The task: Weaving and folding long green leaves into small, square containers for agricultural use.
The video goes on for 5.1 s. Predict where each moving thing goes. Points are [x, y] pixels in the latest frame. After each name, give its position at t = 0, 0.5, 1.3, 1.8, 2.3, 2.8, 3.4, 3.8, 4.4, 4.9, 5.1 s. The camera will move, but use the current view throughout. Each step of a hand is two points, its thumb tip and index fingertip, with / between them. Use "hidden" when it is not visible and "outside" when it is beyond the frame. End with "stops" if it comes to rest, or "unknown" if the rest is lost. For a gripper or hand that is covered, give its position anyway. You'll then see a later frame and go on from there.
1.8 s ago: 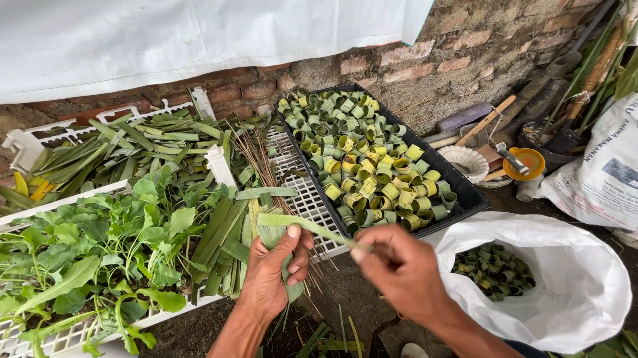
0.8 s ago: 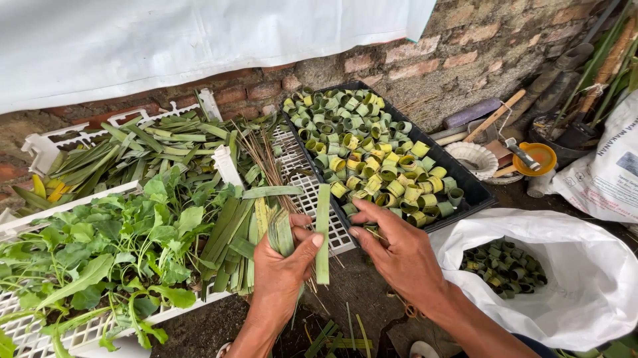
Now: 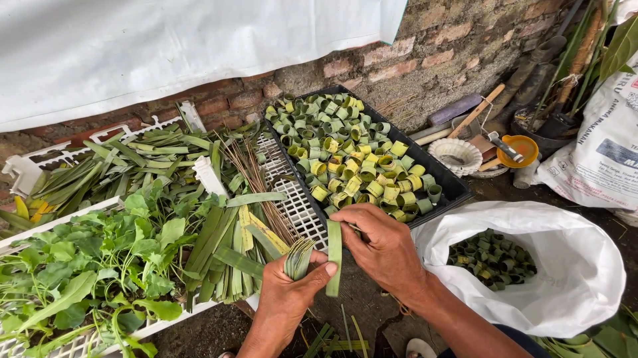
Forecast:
bundle of green leaf strips: [298, 262] [274, 276] [120, 303] [133, 302] [154, 290] [159, 281] [164, 276] [190, 250] [263, 224] [291, 245] [264, 254]
green leaf strip for a ring: [334, 255] [308, 247] [133, 247] [165, 253] [186, 245] [193, 243] [196, 241] [216, 221] [293, 212] [332, 232] [307, 249]
pale grey-green leaf strip: [255, 199] [255, 199] [255, 199] [255, 199] [255, 199] [255, 199] [246, 231] [255, 256] [235, 249] stops
thin brown stick: hidden hidden hidden hidden hidden hidden [261, 203] [273, 239] [333, 212] hidden hidden
left hand: [334, 265]/[332, 265] [304, 265]/[302, 264] [141, 276]/[134, 273] [165, 273]/[162, 270] [188, 264]/[184, 264] [195, 261]/[188, 263] [198, 256]/[194, 259] [220, 233]/[217, 238] [294, 221]/[294, 231] [322, 241]/[328, 248] [300, 251]/[296, 238]
right hand: [344, 226]/[333, 214] [332, 239]/[321, 207] [222, 230]/[208, 215] [274, 242]/[282, 247] [298, 204]/[274, 184] [293, 207]/[267, 177] [247, 219]/[250, 203] [264, 245]/[268, 244] [318, 216]/[319, 186] [347, 229]/[336, 209] [332, 261]/[322, 241]

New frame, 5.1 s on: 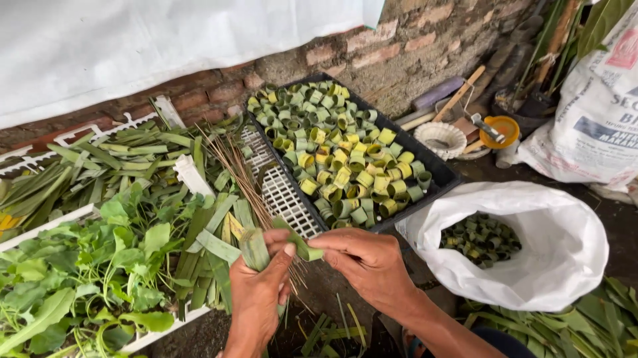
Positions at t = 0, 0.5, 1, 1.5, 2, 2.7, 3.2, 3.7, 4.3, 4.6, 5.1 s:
bundle of green leaf strips: [256, 254] [285, 250] [289, 241] [287, 246] [277, 245] [280, 241] [289, 250] [288, 255] [293, 255] [325, 252] [294, 247]
green leaf strip for a ring: [301, 245] [317, 240] [327, 238] [323, 242] [319, 242] [310, 231] [311, 233] [326, 244] [329, 243] [329, 230] [326, 226]
thin brown stick: hidden hidden [351, 240] hidden hidden [320, 242] [316, 253] hidden hidden hidden hidden
left hand: [293, 247]/[288, 234] [308, 246]/[312, 234] [319, 235]/[325, 234] [322, 246]/[323, 245] [319, 246]/[309, 243] [311, 239]/[306, 229] [312, 245]/[310, 233] [323, 253]/[325, 242] [325, 253]/[326, 242] [324, 245]/[330, 238] [328, 234]/[322, 231]
right hand: [328, 256]/[317, 236] [326, 242]/[317, 229] [338, 240]/[330, 223] [328, 239]/[326, 239] [330, 228]/[317, 230] [326, 247]/[315, 231] [323, 251]/[316, 233] [341, 251]/[329, 241] [340, 250]/[330, 241] [341, 242]/[336, 231] [340, 234]/[335, 230]

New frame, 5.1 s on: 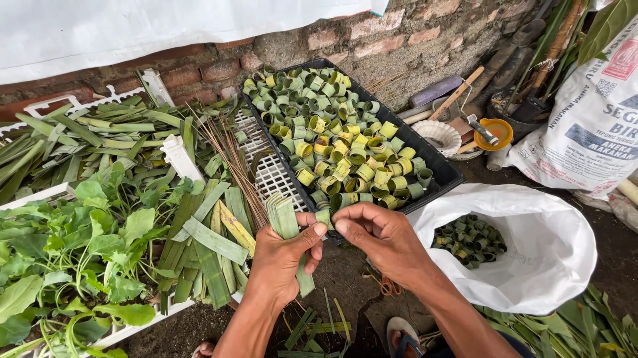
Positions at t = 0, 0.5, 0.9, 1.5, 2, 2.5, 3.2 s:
bundle of green leaf strips: [289, 239] [291, 236] [302, 237] [319, 265] [351, 179] [236, 222] [270, 226]
green leaf strip for a ring: [324, 219] [408, 161] hidden hidden hidden hidden hidden
left hand: [327, 227]/[319, 224] [305, 232]/[308, 203] [322, 230]/[330, 221] [341, 281]/[346, 280] [283, 266]/[312, 215] [248, 195]/[246, 192] [287, 227]/[296, 210]
right hand: [339, 227]/[333, 223] [401, 176]/[406, 154] [353, 212]/[351, 183] [333, 265]/[320, 244] [376, 201]/[374, 198] [297, 273]/[301, 267] [338, 239]/[333, 228]

